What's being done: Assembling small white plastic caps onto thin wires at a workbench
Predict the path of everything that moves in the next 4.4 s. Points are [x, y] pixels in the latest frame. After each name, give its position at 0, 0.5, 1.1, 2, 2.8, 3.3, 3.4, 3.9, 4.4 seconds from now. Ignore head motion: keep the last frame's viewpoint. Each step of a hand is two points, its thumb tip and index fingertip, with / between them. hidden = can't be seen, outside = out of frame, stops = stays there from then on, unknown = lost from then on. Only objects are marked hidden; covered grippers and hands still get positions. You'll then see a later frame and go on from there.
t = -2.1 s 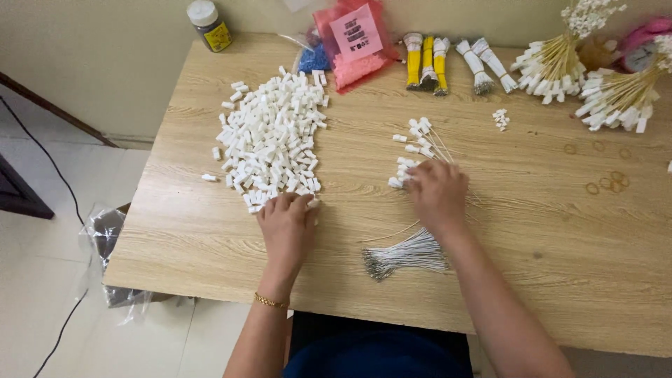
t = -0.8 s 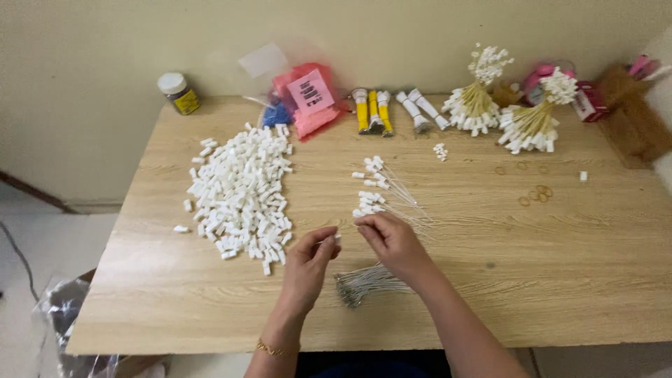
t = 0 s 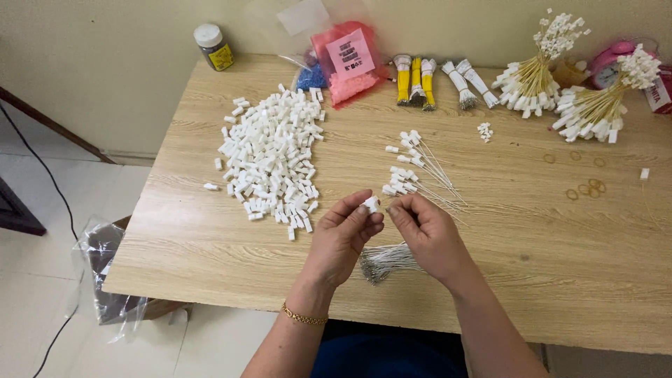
thin yellowish wire: [407, 213] [406, 218] [409, 216] [396, 221] [400, 220] [404, 214] [405, 215] [407, 220] [403, 221]
left hand: [364, 210]/[369, 195] [370, 213]/[371, 196] [376, 217]/[376, 202] [357, 208]/[372, 201] [377, 220]/[378, 200] [356, 206]/[373, 206] [357, 208]/[373, 209] [363, 205]/[374, 216] [362, 204]/[373, 217]
right hand: [395, 208]/[389, 214] [390, 211]/[387, 210] [391, 201]/[388, 210] [377, 217]/[371, 221] [382, 209]/[376, 217] [394, 210]/[393, 211] [394, 213]/[393, 212] [386, 216]/[387, 218] [384, 211]/[383, 217]

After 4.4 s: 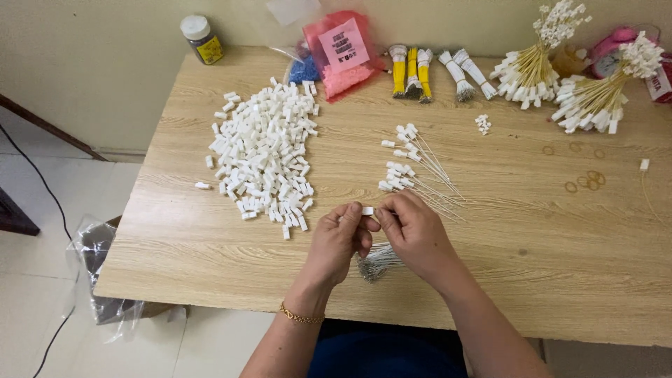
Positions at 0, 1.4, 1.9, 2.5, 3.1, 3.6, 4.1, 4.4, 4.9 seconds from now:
white plastic cap: [368, 211] [377, 222] hidden hidden hidden hidden hidden hidden hidden
white plastic cap: hidden hidden hidden hidden [376, 186] [362, 181] [360, 179] [363, 182] [372, 187]
small bunch of thin white wires: hidden hidden hidden [393, 253] [404, 189] [412, 194] [404, 198] [407, 197] [409, 194]
left hand: [357, 202]/[369, 215] [382, 305]/[384, 295] unknown
right hand: [379, 209]/[378, 216] [394, 228]/[397, 238] unknown

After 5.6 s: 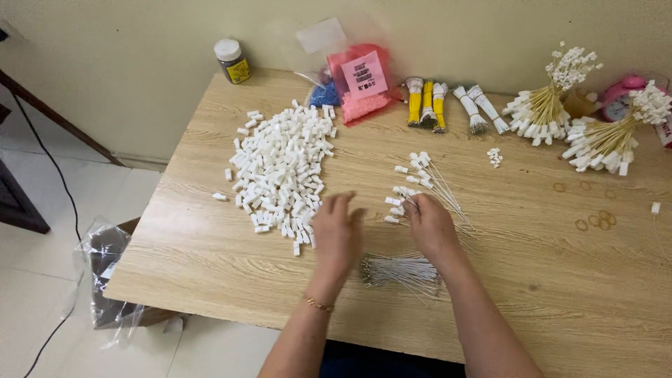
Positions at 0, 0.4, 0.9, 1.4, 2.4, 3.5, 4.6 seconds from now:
small bunch of thin white wires: [416, 207] [423, 210] [426, 223] [429, 228] [430, 222] [428, 226] [425, 231]
left hand: [362, 211]/[354, 196] [320, 227]/[323, 223] [390, 220]/[394, 202] [398, 216]/[401, 212] [399, 213]/[403, 217] [397, 213]/[402, 219] [381, 207]/[380, 198]
right hand: [408, 207]/[409, 210] [416, 207]/[411, 200] [410, 221]/[406, 216] [414, 224]/[409, 217] [416, 218]/[412, 220] [418, 214]/[414, 227] [408, 229]/[412, 230]

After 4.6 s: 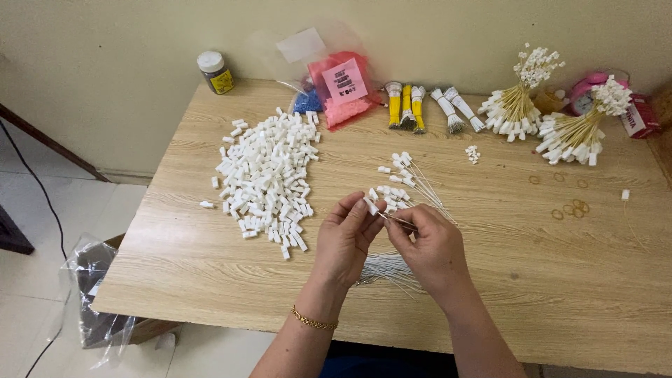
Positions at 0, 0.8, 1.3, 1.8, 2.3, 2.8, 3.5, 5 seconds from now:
small bunch of thin white wires: [403, 223] [401, 222] [395, 217] [400, 210] [407, 206] [396, 221] [402, 224] [402, 223]
left hand: [362, 203]/[362, 195] [362, 204]/[364, 195] [362, 208]/[362, 201] [339, 211]/[329, 195] [321, 224]/[320, 217] [335, 222]/[334, 220] [375, 218]/[376, 211] [360, 215]/[373, 207]
right hand: [388, 222]/[391, 222] [384, 220]/[389, 220] [383, 214]/[386, 219] [388, 207]/[388, 208] [398, 204]/[397, 206] [384, 221]/[383, 215] [393, 216]/[389, 215] [390, 216]/[388, 218]

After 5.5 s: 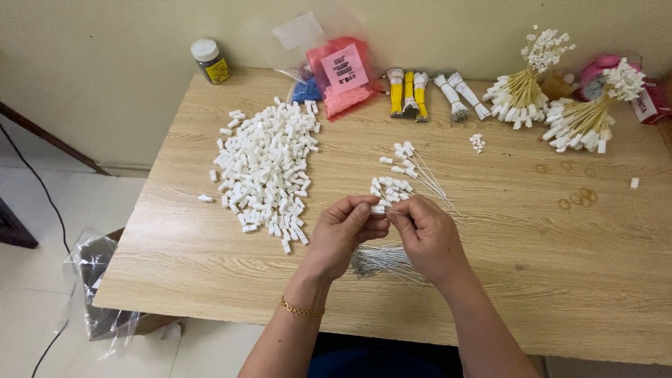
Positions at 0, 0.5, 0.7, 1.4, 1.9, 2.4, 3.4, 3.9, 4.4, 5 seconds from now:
white plastic cap: hidden [328, 217] [335, 214] [370, 199] [374, 203] [375, 205] [379, 210] [379, 210] [379, 210] hidden
small bunch of thin white wires: [404, 216] [403, 203] [405, 199] [401, 211] [401, 214] [402, 213] hidden hidden hidden hidden
small bunch of thin white wires: hidden hidden hidden hidden hidden hidden hidden [383, 254] [400, 213] [402, 216]
left hand: [366, 206]/[377, 201] [318, 214]/[316, 202] [332, 226]/[327, 212] [360, 194]/[365, 186] [362, 195]/[366, 195] [366, 197]/[368, 200] [309, 219]/[307, 219] [325, 217]/[323, 207] [359, 212]/[362, 201] [375, 207]/[377, 210]
right hand: [391, 213]/[391, 216] [398, 205]/[394, 201] [400, 201]/[394, 193] [389, 209]/[388, 207] [389, 213]/[390, 214] [390, 212]/[390, 211] [397, 204]/[397, 197] [376, 253]/[378, 250] [396, 214]/[391, 215] [392, 217]/[387, 216]

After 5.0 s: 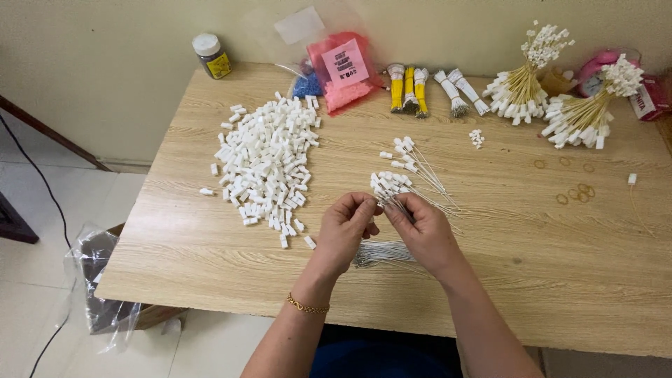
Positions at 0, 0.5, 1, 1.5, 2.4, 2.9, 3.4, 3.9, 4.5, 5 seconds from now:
white plastic cap: hidden [364, 199] [372, 200] [374, 203] [379, 201] [379, 201] hidden hidden hidden hidden
white plastic cap: [310, 242] [310, 242] [310, 242] [310, 242] hidden hidden [379, 200] [379, 200] [366, 199] [373, 200]
small bunch of thin white wires: [400, 208] [404, 208] [404, 208] [399, 208] [402, 203] [410, 196] [402, 207] [404, 206] [400, 211] [399, 210]
left hand: [373, 200]/[375, 203] [359, 199]/[367, 188] [361, 195]/[365, 190] [365, 198]/[366, 194] [325, 229]/[310, 222] [336, 230]/[333, 218] [378, 201]/[380, 194] [377, 200]/[380, 199] [356, 191]/[361, 187] [364, 197]/[367, 188]
right hand: [390, 209]/[385, 208] [390, 207]/[389, 212] [389, 208]/[390, 212] [385, 205]/[387, 216] [393, 206]/[396, 215] [402, 196]/[400, 207] [390, 206]/[387, 209] [389, 205]/[387, 201] [387, 211]/[388, 212] [385, 209]/[387, 211]

